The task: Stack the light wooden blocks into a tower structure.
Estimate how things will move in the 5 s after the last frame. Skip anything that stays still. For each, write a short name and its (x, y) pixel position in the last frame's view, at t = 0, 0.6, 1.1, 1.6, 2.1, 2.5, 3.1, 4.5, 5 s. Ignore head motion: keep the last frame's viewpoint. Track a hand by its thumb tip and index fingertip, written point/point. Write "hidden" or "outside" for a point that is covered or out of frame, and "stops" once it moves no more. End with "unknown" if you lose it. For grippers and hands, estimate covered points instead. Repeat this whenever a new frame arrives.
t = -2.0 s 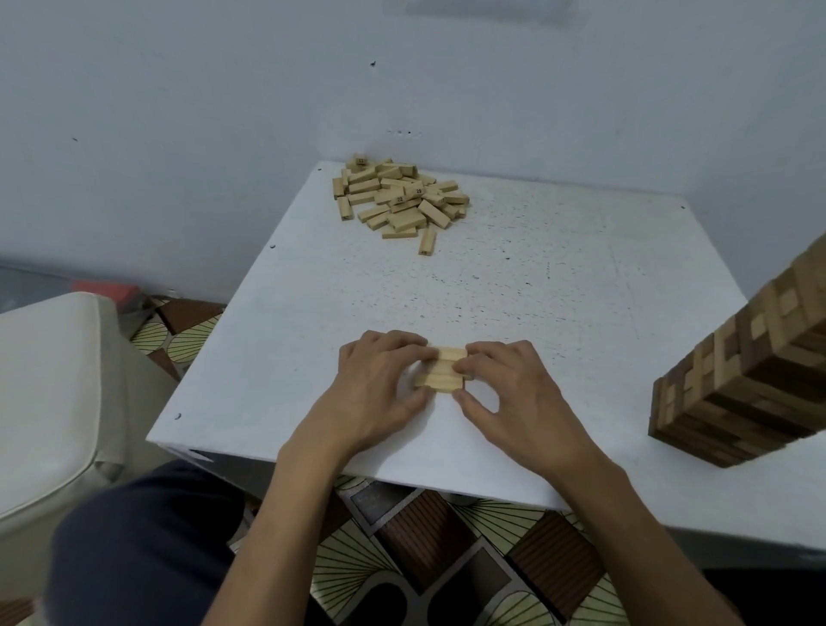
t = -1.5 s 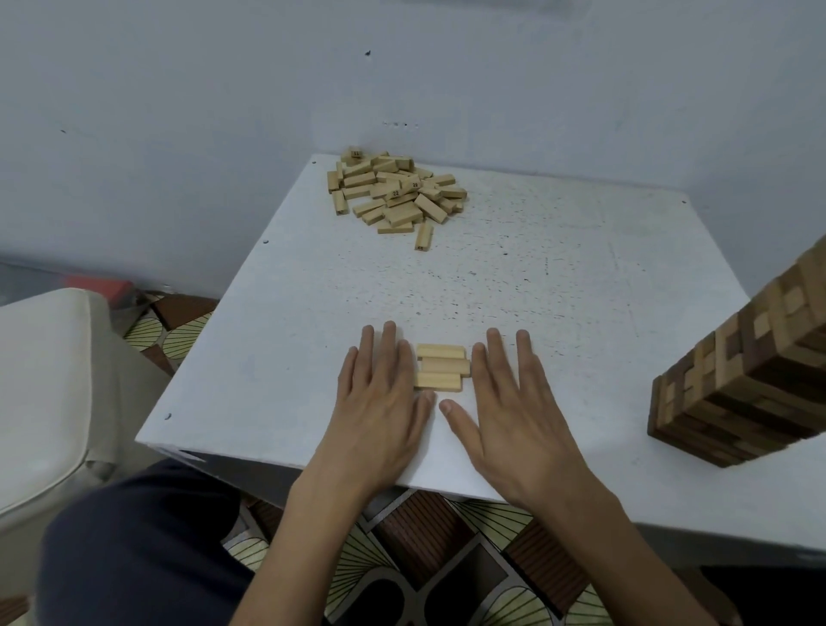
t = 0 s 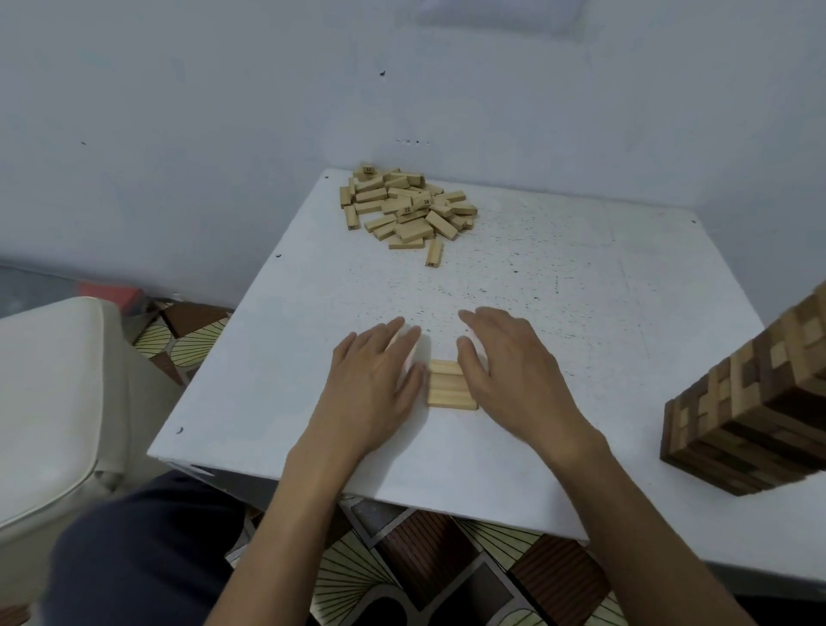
row of three light wooden blocks: hidden hidden (419, 248) (429, 294) (422, 292) (420, 296) (417, 294) (455, 378) (452, 378)
left hand: (419, 363)/(413, 332) (396, 245)/(406, 223) (405, 252)/(410, 249) (417, 302)/(421, 296) (414, 302)/(403, 293) (403, 310)/(405, 294) (413, 313)/(415, 268) (453, 409)/(460, 331) (449, 404)/(457, 327)
right hand: (464, 339)/(463, 310) (434, 257)/(431, 237) (435, 261)/(437, 252) (453, 296)/(443, 285) (431, 306)/(427, 276) (425, 305)/(420, 288) (424, 309)/(422, 273) (462, 406)/(451, 342) (458, 410)/(449, 343)

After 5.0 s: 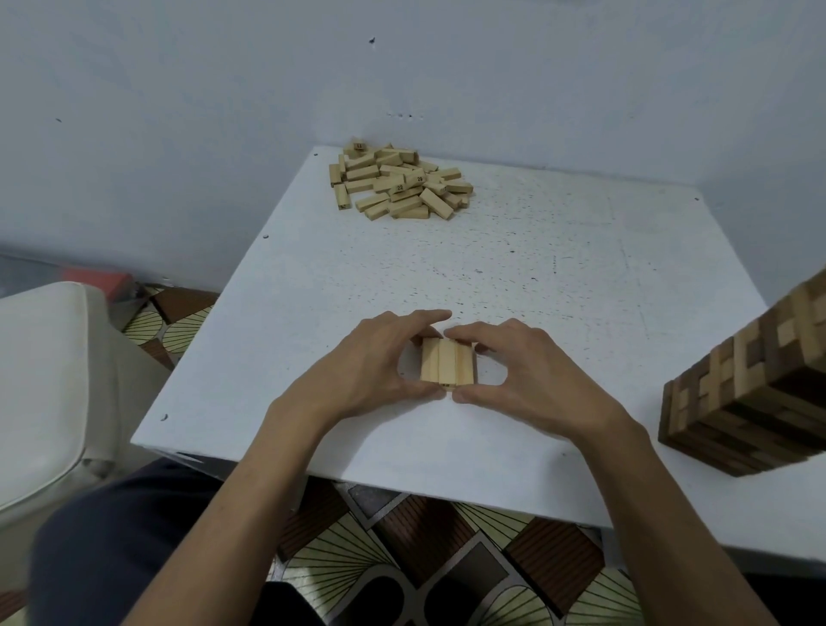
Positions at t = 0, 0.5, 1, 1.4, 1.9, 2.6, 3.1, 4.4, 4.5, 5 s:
row of three light wooden blocks: (447, 361) (419, 367) (315, 383) (304, 385) stops
left hand: (443, 388)/(451, 309) (420, 393)/(423, 313) (322, 409)/(310, 326) (312, 409)/(298, 328) (301, 419)/(278, 325) (286, 429)/(259, 382) (285, 427)/(262, 380) (288, 428)/(268, 382) (288, 428)/(268, 382) (258, 413)/(273, 359)
right hand: (452, 394)/(443, 326) (419, 395)/(408, 330) (321, 414)/(292, 349) (313, 411)/(273, 357) (311, 421)/(295, 330) (325, 423)/(340, 352) (326, 426)/(338, 353) (326, 428)/(337, 352) (326, 427)/(337, 350) (367, 371)/(356, 316)

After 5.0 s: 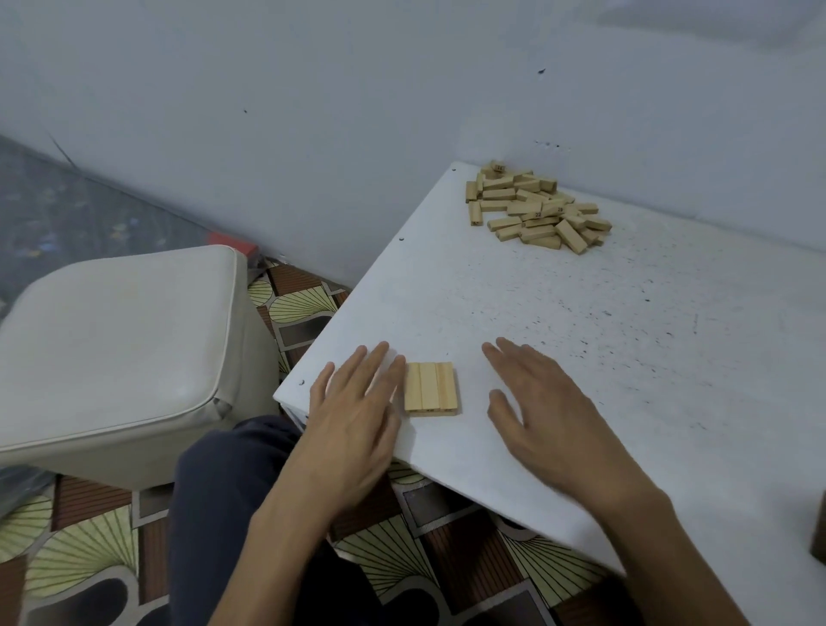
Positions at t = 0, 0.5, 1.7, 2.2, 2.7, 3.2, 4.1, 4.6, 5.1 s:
row of three light wooden blocks: hidden hidden (542, 240) (541, 313) (585, 394) (584, 402) stops
left hand: (390, 401)/(402, 354) (502, 239)/(509, 223) (506, 240)/(506, 234) (519, 310)/(516, 299) (569, 383)/(569, 372) (576, 418)/(581, 377) (571, 406)/(576, 353) (574, 415)/(555, 377) (561, 416)/(534, 373)
right hand: (492, 388)/(488, 332) (561, 240)/(560, 221) (576, 252)/(574, 241) (558, 327)/(555, 316) (597, 422)/(596, 397) (599, 430)/(587, 396) (594, 434)/(590, 393) (603, 430)/(606, 380) (619, 442)/(629, 378)

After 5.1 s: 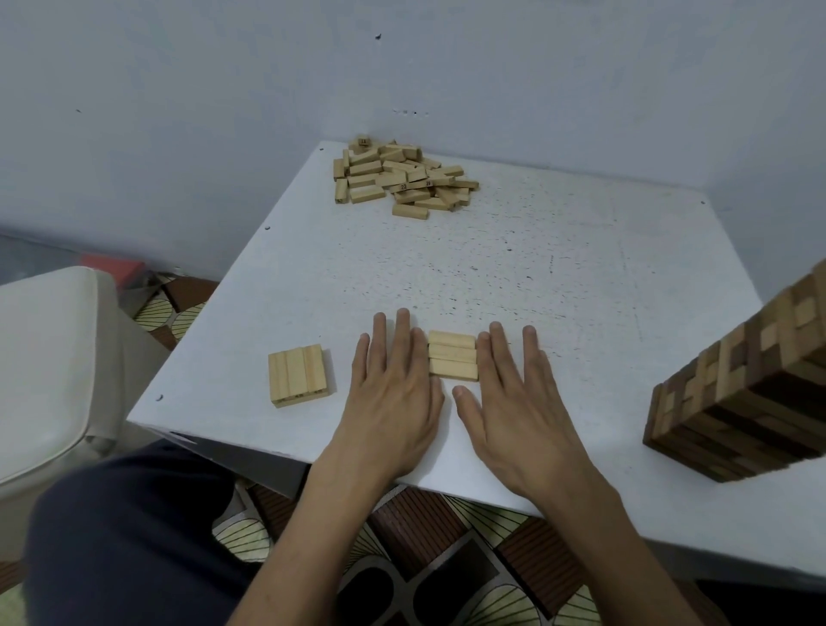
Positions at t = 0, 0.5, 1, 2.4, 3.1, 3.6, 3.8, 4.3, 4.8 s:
row of three light wooden blocks: (453, 355) (452, 355) (451, 355) (398, 347) (285, 367) (291, 367) stops
left hand: (429, 374)/(408, 338) (427, 372)/(411, 338) (437, 373)/(418, 321) (385, 368)/(357, 264) (268, 394)/(223, 296) (273, 392)/(240, 299) (280, 403)/(240, 301) (298, 394)/(255, 296) (293, 396)/(264, 300)
right hand: (466, 386)/(486, 325) (467, 382)/(486, 326) (469, 378)/(490, 323) (415, 371)/(417, 281) (308, 385)/(294, 298) (313, 387)/(299, 299) (312, 395)/(298, 291) (317, 393)/(293, 302) (313, 391)/(290, 310)

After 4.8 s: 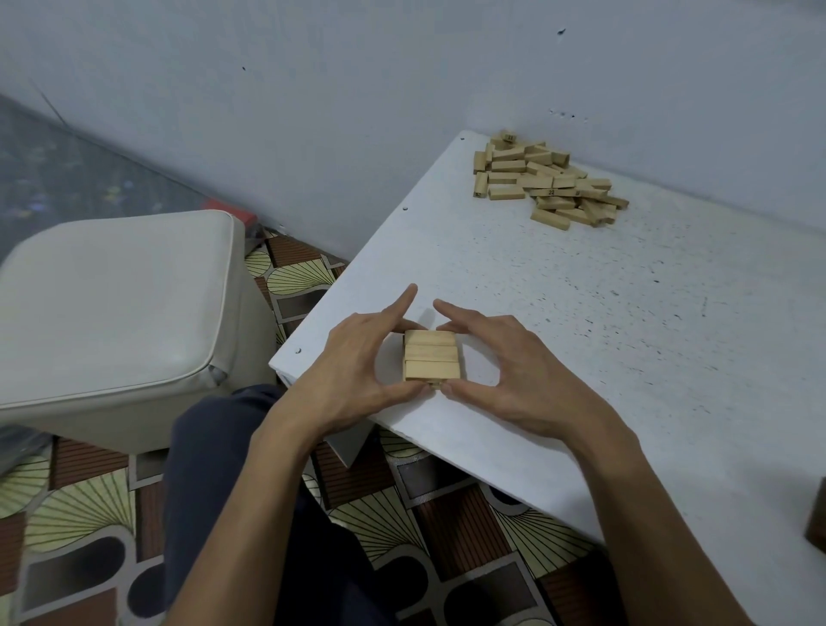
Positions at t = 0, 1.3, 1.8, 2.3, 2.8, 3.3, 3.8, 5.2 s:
left hand: (433, 384)/(416, 281) (411, 390)/(390, 337) (408, 388)/(390, 316) (407, 385)/(391, 323) (415, 395)/(392, 324) (431, 391)/(404, 269) (431, 380)/(407, 270) (431, 381)/(406, 271)
right hand: (444, 382)/(439, 297) (438, 404)/(463, 322) (439, 403)/(464, 322) (441, 404)/(464, 321) (439, 399)/(467, 320) (446, 396)/(444, 281) (446, 383)/(440, 287) (442, 388)/(436, 288)

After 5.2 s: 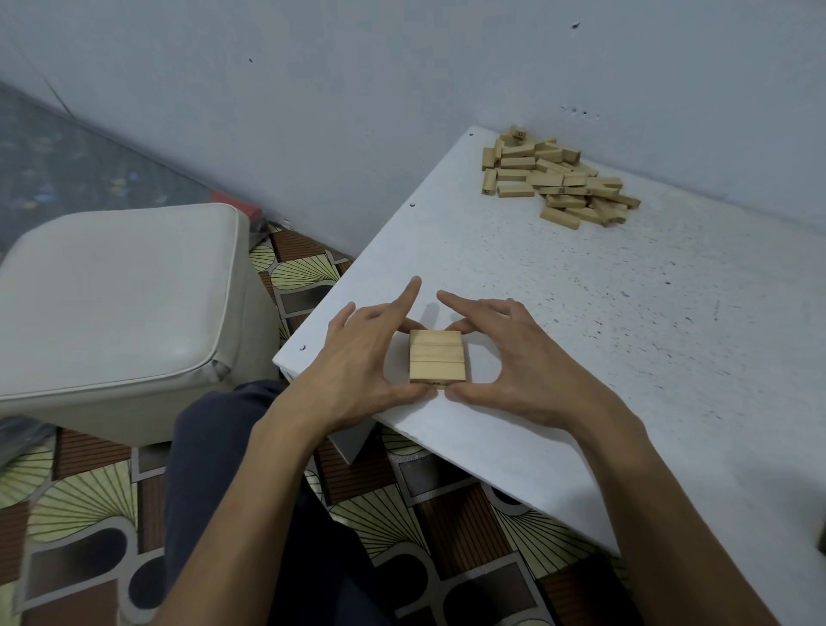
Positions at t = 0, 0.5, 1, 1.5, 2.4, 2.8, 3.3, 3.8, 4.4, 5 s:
left hand: (437, 381)/(413, 268) (439, 384)/(414, 262) (442, 384)/(418, 265) (440, 382)/(421, 266) (432, 399)/(395, 300) (428, 393)/(407, 305) (427, 393)/(404, 305) (416, 316)/(415, 246) (526, 197)/(537, 177) (531, 191)/(534, 191)
right hand: (448, 388)/(443, 287) (444, 389)/(443, 284) (442, 388)/(444, 283) (442, 388)/(442, 283) (462, 392)/(481, 318) (459, 398)/(469, 320) (454, 397)/(467, 321) (524, 315)/(527, 271) (572, 210)/(570, 175) (563, 194)/(559, 181)

